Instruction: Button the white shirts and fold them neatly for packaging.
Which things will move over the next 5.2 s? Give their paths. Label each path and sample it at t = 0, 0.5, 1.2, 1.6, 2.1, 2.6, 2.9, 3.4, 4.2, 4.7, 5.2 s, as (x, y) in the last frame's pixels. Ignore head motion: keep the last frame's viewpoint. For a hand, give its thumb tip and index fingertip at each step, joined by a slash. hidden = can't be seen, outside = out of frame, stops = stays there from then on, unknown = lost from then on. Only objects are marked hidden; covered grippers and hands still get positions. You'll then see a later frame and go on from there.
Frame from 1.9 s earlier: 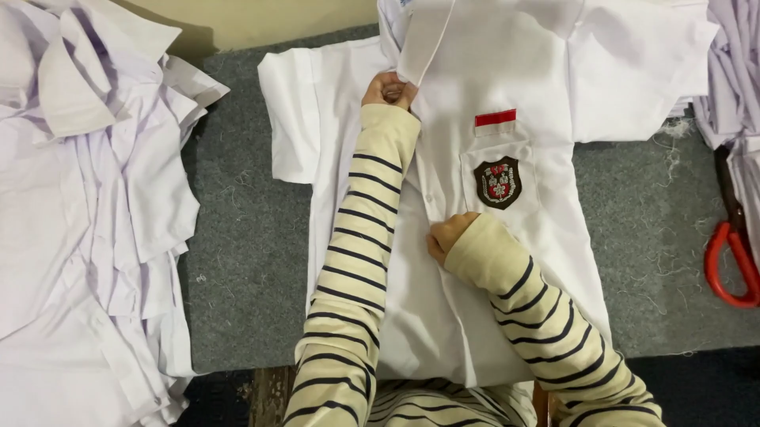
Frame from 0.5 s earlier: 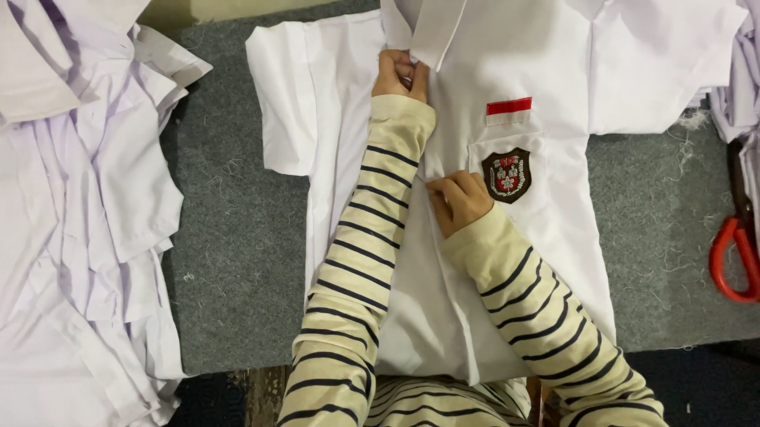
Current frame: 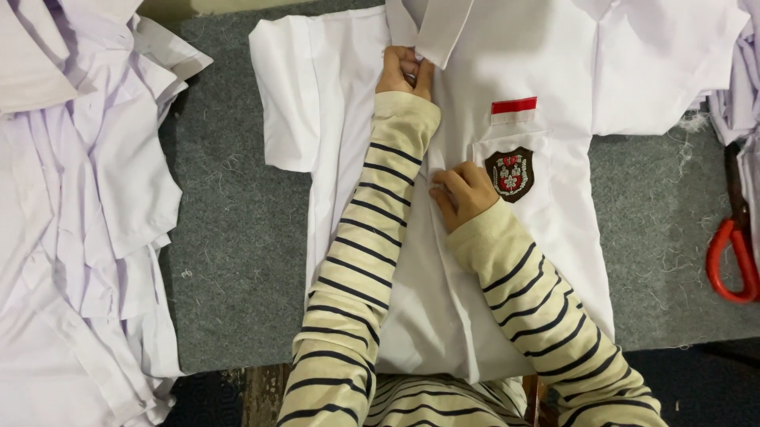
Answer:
white short-sleeved shirt with crest badge: (442, 170) (441, 167) (442, 175) (431, 200) (425, 199) (451, 211) (446, 179) (448, 216) (458, 227) stops
left hand: (427, 61)/(419, 61) (427, 61)/(419, 61) (424, 70)/(412, 65) (380, 67)/(369, 48) (303, 191)/(271, 200) (263, 150)/(261, 150) (277, 123)/(267, 125) (422, 204)/(421, 204) (451, 140)/(422, 110) (460, 148)/(432, 129) (462, 150)/(441, 161)
right hand: (435, 186)/(435, 178) (438, 182)/(441, 179) (439, 192)/(442, 187) (589, 140)/(603, 133) (567, 131)/(566, 153) (643, 105)/(646, 143) (615, 84)/(630, 92) (440, 336)/(477, 325) (497, 383)/(479, 346) (451, 383)/(438, 364) (459, 380)/(445, 384)

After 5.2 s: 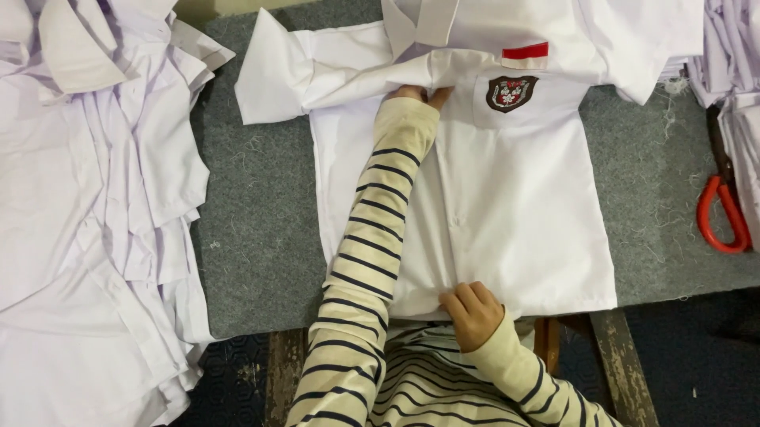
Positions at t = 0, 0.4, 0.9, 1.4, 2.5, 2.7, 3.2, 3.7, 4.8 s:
left hand: (451, 82)/(435, 102) (453, 82)/(428, 86) (452, 84)/(428, 99) (439, 137)/(420, 129) (443, 149)/(440, 146) stops
right hand: (459, 297)/(447, 303) (446, 264)/(448, 249) (447, 158)/(455, 148) (479, 132)/(487, 131) (454, 149)/(456, 145) stops

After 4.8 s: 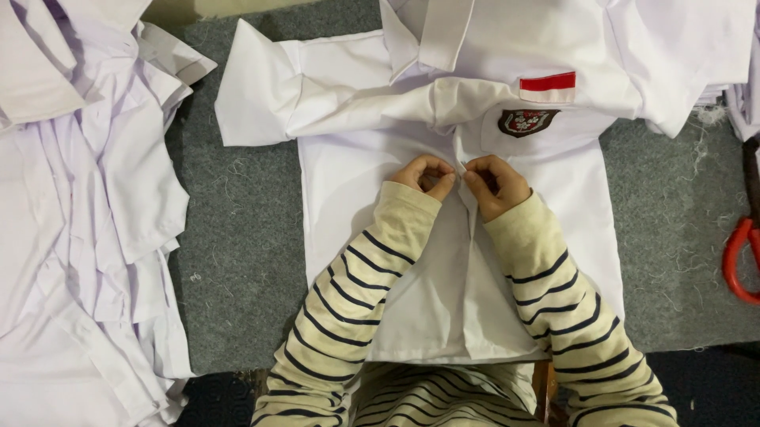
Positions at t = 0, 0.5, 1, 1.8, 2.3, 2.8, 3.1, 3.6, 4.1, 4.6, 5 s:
right hand: (468, 172)/(468, 167) (469, 175)/(464, 169) (455, 184)/(461, 173) (461, 180)/(464, 172) (459, 182)/(462, 173) (458, 180)/(463, 172) (461, 182)/(464, 174) (463, 180)/(465, 173) (460, 171)/(466, 172) stops

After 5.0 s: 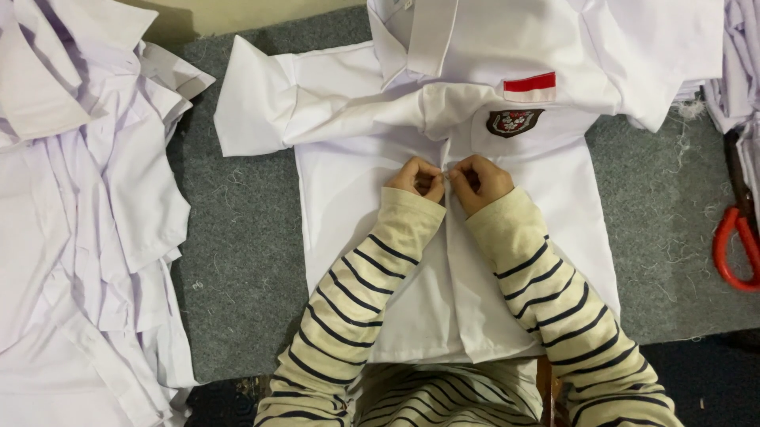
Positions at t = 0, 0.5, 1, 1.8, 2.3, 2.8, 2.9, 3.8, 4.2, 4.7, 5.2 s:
white short-sleeved shirt with crest badge: (448, 180) (448, 180) (444, 181) (444, 179) (443, 180) (446, 180) (446, 181) (438, 181) (434, 200) (442, 196) (441, 188)
left hand: (439, 175)/(437, 174) (444, 177)/(437, 169) (440, 179)/(435, 174) (438, 178)/(421, 177) (436, 180)/(416, 178) (438, 180)/(430, 174) (440, 180)/(433, 171) (417, 164)/(417, 136) (412, 159)/(415, 141) (429, 105)/(405, 73) (426, 92)/(406, 110)
right hand: (452, 173)/(455, 173) (450, 171)/(456, 174) (448, 171)/(453, 173) (449, 177)/(449, 175) (448, 178)/(449, 176) (450, 177)/(454, 175) (451, 176)/(454, 174) (446, 329)/(446, 326) (442, 360)/(444, 353) (440, 380)/(452, 381) (468, 346)/(501, 345)

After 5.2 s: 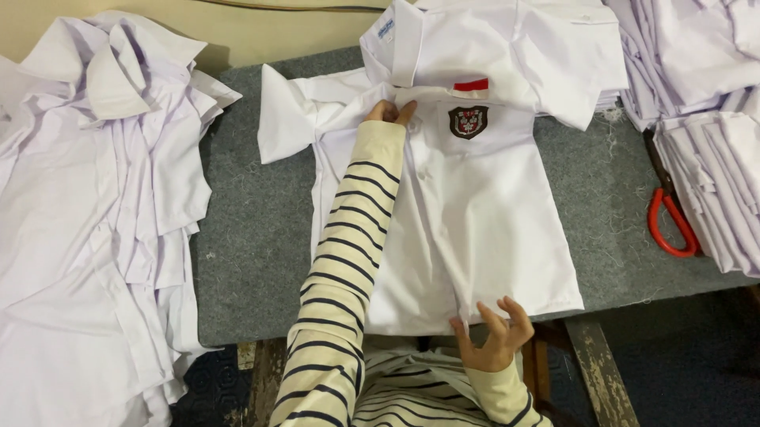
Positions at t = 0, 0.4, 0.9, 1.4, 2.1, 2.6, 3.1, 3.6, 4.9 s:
white short-sleeved shirt with crest badge: (427, 176) (423, 184) (427, 190) (432, 191) (435, 192) (436, 192) (429, 194) (429, 199) (430, 202)
left hand: (414, 104)/(399, 119) (417, 107)/(404, 115) (418, 113)/(406, 126) (419, 115)/(409, 127) (420, 115)/(409, 128) (422, 115)/(409, 129) (424, 120)/(410, 130) (422, 128)/(406, 135) (446, 271)/(430, 255)
right hand: (455, 315)/(482, 306) (468, 337)/(455, 333) (507, 318)/(511, 292) (576, 273)/(586, 287) (535, 148)/(553, 154) (541, 152)/(564, 146) (422, 213)/(432, 198) (429, 222)/(426, 218) (446, 259)/(462, 259)

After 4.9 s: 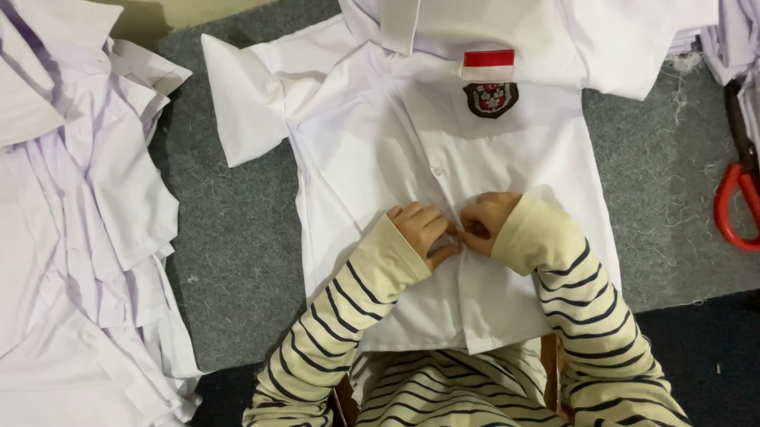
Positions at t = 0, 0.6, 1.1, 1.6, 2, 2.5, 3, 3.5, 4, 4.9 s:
left hand: (461, 250)/(443, 232) (448, 241)/(439, 232) (444, 241)/(434, 231) (444, 243)/(432, 234) (440, 242)/(427, 235) (444, 244)/(428, 233) (444, 241)/(427, 229) (439, 234)/(414, 228) (449, 241)/(424, 227) (445, 240)/(418, 224)
right hand: (462, 239)/(479, 236) (458, 237)/(470, 235) (453, 240)/(464, 236) (452, 234)/(458, 237) (452, 234)/(460, 238) (454, 247)/(456, 240) (446, 250)/(451, 237) (451, 252)/(454, 232) (447, 251)/(455, 229) (454, 249)/(456, 229)

